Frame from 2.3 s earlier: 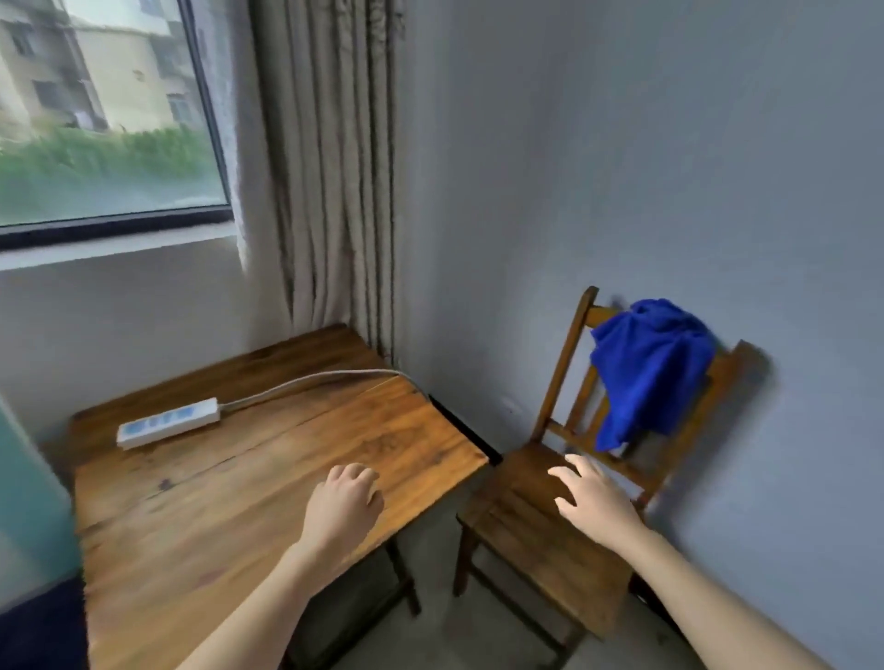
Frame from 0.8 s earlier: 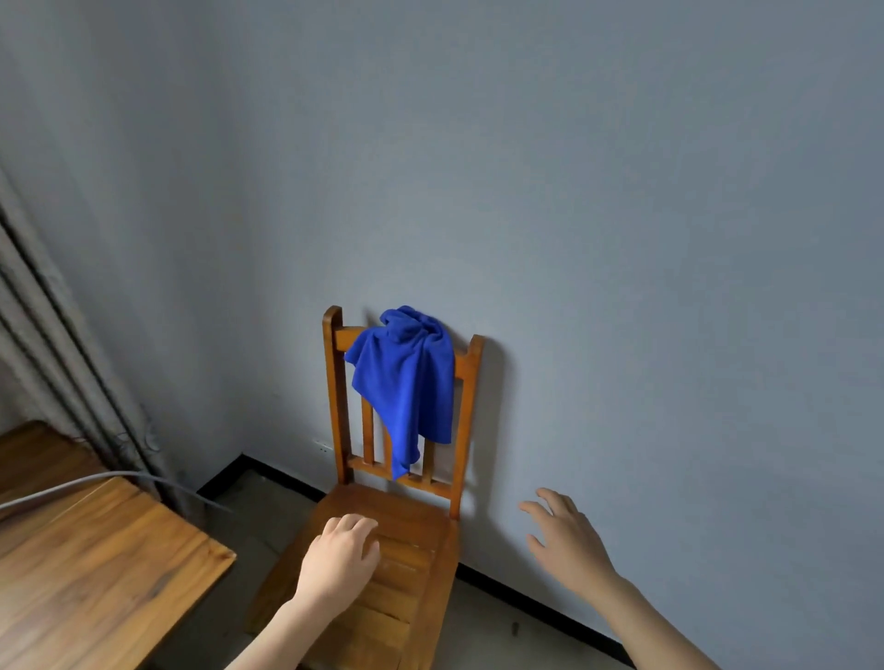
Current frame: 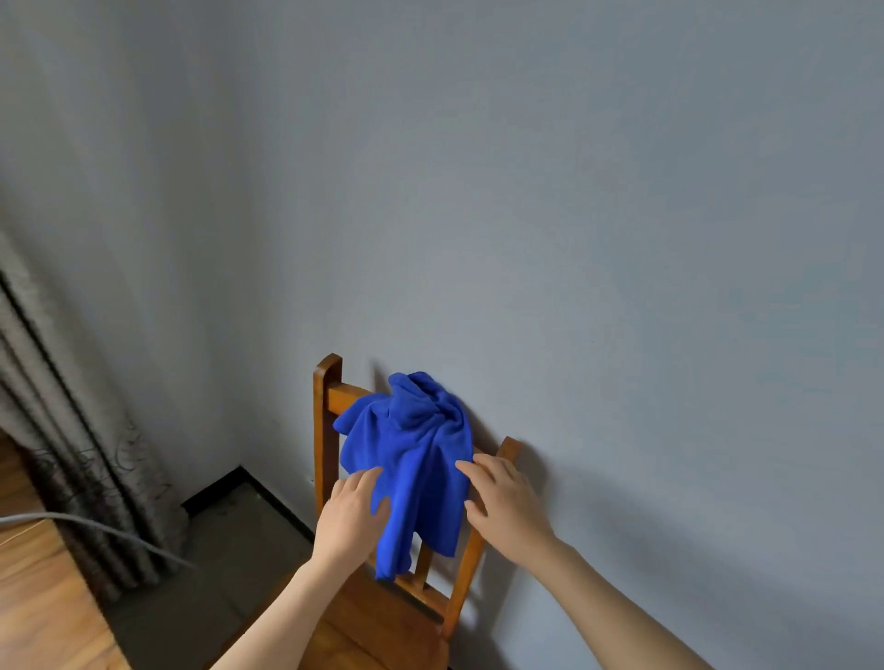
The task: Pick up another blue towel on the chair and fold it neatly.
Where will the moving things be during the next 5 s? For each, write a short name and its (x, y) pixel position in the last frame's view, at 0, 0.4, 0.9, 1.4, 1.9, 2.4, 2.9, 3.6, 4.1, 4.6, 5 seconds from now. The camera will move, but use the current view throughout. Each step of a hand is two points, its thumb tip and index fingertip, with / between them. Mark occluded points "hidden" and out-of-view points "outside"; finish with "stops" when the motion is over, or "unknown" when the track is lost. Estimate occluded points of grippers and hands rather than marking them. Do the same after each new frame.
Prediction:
blue towel: (410, 456) (410, 456) (415, 455) (386, 543) (348, 613) (332, 633) (322, 620) (276, 553) (272, 590) (289, 627) outside
left hand: (387, 485)/(379, 454) (413, 432)/(400, 392) (401, 443)/(408, 444) (299, 533)/(302, 516) (240, 590)/(235, 570) (300, 556)/(294, 508) (270, 621)/(267, 610) outside outside (173, 659)/(193, 647) outside
right hand: (465, 490)/(455, 450) (456, 450)/(444, 414) (460, 441)/(461, 442) (448, 450)/(437, 462) (330, 480)/(317, 480) (317, 517)/(278, 531) (323, 472)/(290, 486) (335, 394)/(312, 387) (356, 396)/(340, 384) (319, 516)/(294, 496) (239, 614)/(238, 625)

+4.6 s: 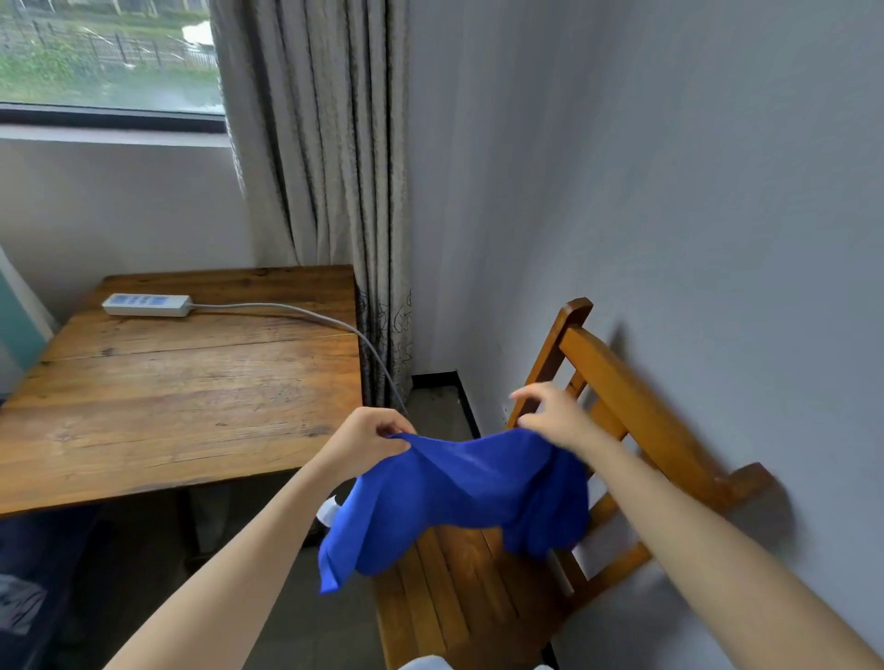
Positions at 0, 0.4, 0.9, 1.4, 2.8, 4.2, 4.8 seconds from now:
blue towel: (463, 486) (415, 531) (407, 553) (410, 523) (543, 564) (452, 578) (450, 591)
left hand: (403, 441)/(415, 442) (384, 495)/(388, 486) (402, 419)/(404, 427) (348, 404)/(348, 421) (353, 602)/(371, 611) (358, 557)/(359, 555) (354, 551)/(351, 548)
right hand: (523, 418)/(510, 392) (447, 443)/(445, 448) (420, 461)/(429, 462) (456, 461)/(452, 462) (668, 474)/(681, 473) (514, 517)/(517, 522) (492, 506)/(495, 495)

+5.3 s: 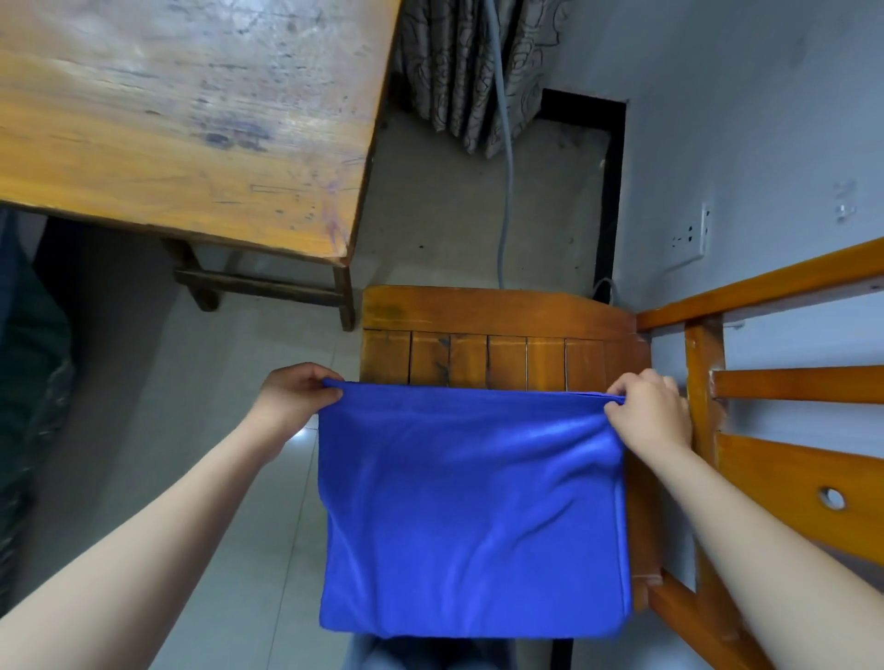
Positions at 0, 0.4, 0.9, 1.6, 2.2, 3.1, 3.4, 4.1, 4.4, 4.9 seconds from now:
blue towel: (472, 508) (502, 423) (478, 477) (479, 497) (477, 464) (474, 463) (480, 463) (481, 467) stops
left hand: (338, 389)/(347, 381) (175, 413)/(173, 371) (249, 619)/(229, 603) (300, 514)/(304, 500) (353, 411)/(335, 372) (381, 631)/(401, 556) (413, 579)/(429, 518) (410, 558)/(402, 513) (396, 549)/(398, 515) (414, 573)/(414, 513)
right hand: (616, 395)/(610, 392) (852, 350)/outside (738, 571)/(748, 589) (655, 508)/(652, 498) (607, 439)/(621, 416) (595, 511)/(604, 522) (603, 497)/(614, 500) (503, 517)/(514, 511) (414, 524)/(428, 485) (522, 532)/(527, 474)

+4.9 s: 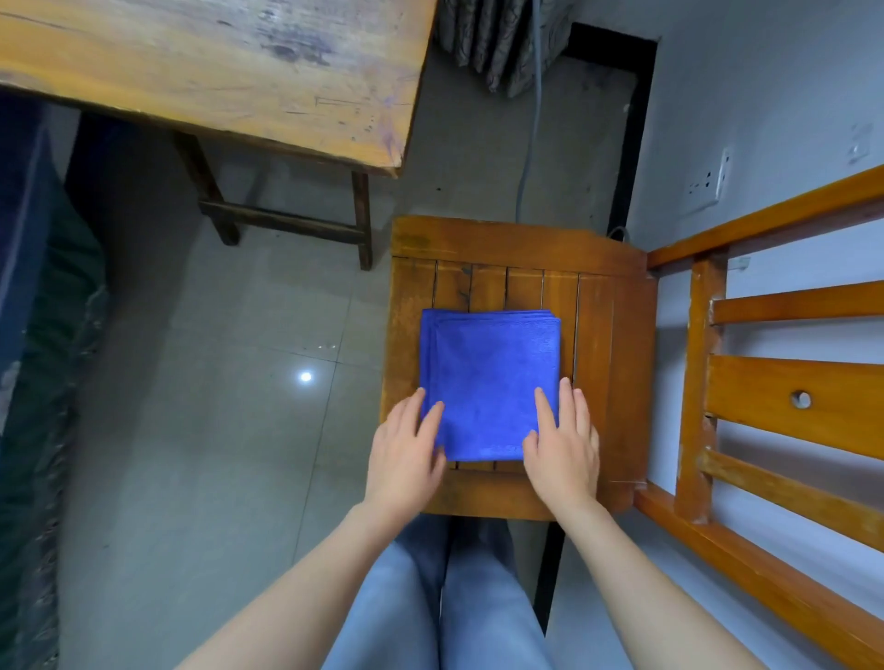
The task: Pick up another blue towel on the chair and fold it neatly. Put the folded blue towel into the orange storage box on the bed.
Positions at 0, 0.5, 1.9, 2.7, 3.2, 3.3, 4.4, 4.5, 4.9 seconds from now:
blue towel: (490, 384) (486, 380) outside hidden hidden hidden hidden hidden hidden
left hand: (436, 464)/(436, 418) (458, 448)/(476, 398) (579, 273)/(719, 165) unknown
right hand: (530, 437)/(537, 391) (555, 496)/(523, 434) outside unknown

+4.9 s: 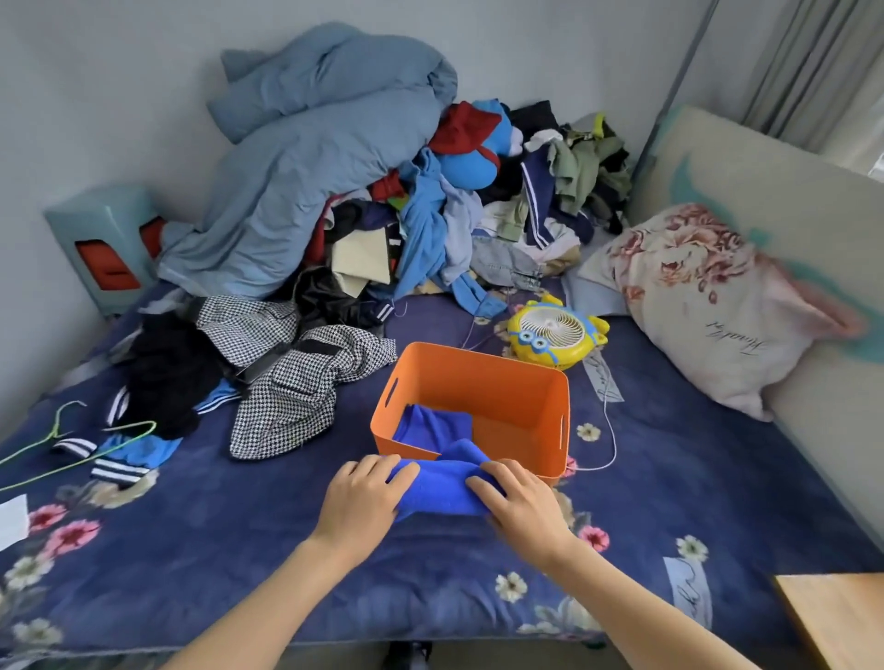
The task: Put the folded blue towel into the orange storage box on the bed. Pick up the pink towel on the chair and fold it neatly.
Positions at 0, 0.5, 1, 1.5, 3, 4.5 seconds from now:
blue towel: (443, 483) (461, 354) (470, 356) (434, 427) (431, 390) hidden
left hand: (369, 532)/(402, 484) (417, 413)/(444, 382) (421, 402)/(444, 386) (406, 460)/(411, 446) (452, 294)/(457, 269) outside
right hand: (493, 500)/(474, 475) (501, 400)/(490, 372) (491, 401)/(487, 381) (447, 460)/(441, 454) (558, 303)/(557, 281) outside

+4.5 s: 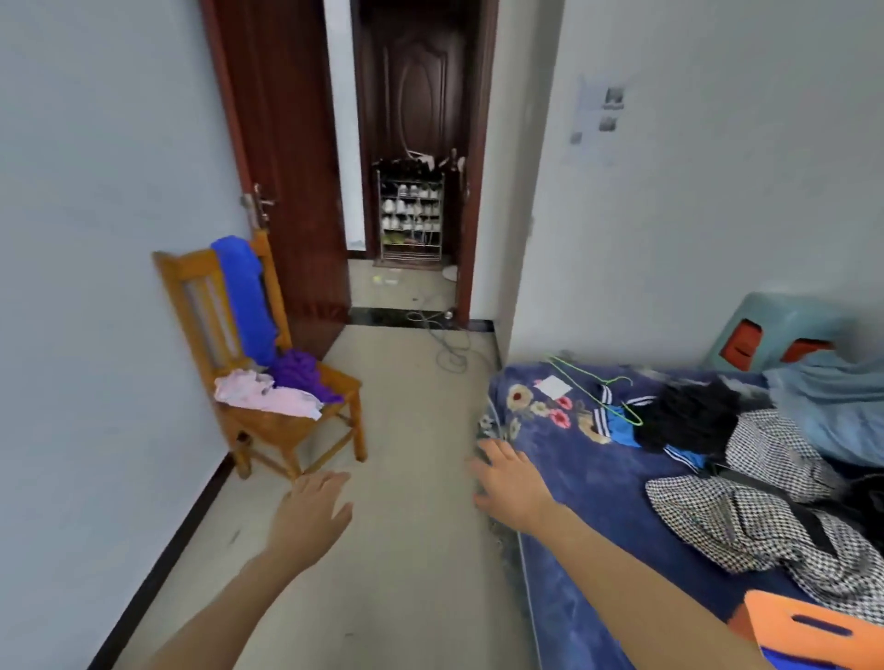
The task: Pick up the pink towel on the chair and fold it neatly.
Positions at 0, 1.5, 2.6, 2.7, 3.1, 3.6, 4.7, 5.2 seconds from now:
pink towel with striped edge: (265, 395) (265, 395) (265, 395) (265, 395) (265, 395) (260, 396) (241, 327) (230, 312)
left hand: (349, 496)/(346, 466) (229, 398)/(219, 389) (230, 365)/(219, 372) (234, 366)/(223, 374) (246, 377)/(237, 387) (259, 405)/(255, 414) (219, 308)/(198, 318) (186, 288)/(185, 288)
right hand: (479, 509)/(474, 472) (330, 376)/(322, 364) (284, 332)/(276, 333) (282, 332)/(274, 333) (273, 351)/(264, 355) (260, 383)/(234, 388) (203, 293)/(200, 294) (205, 288)/(209, 291)

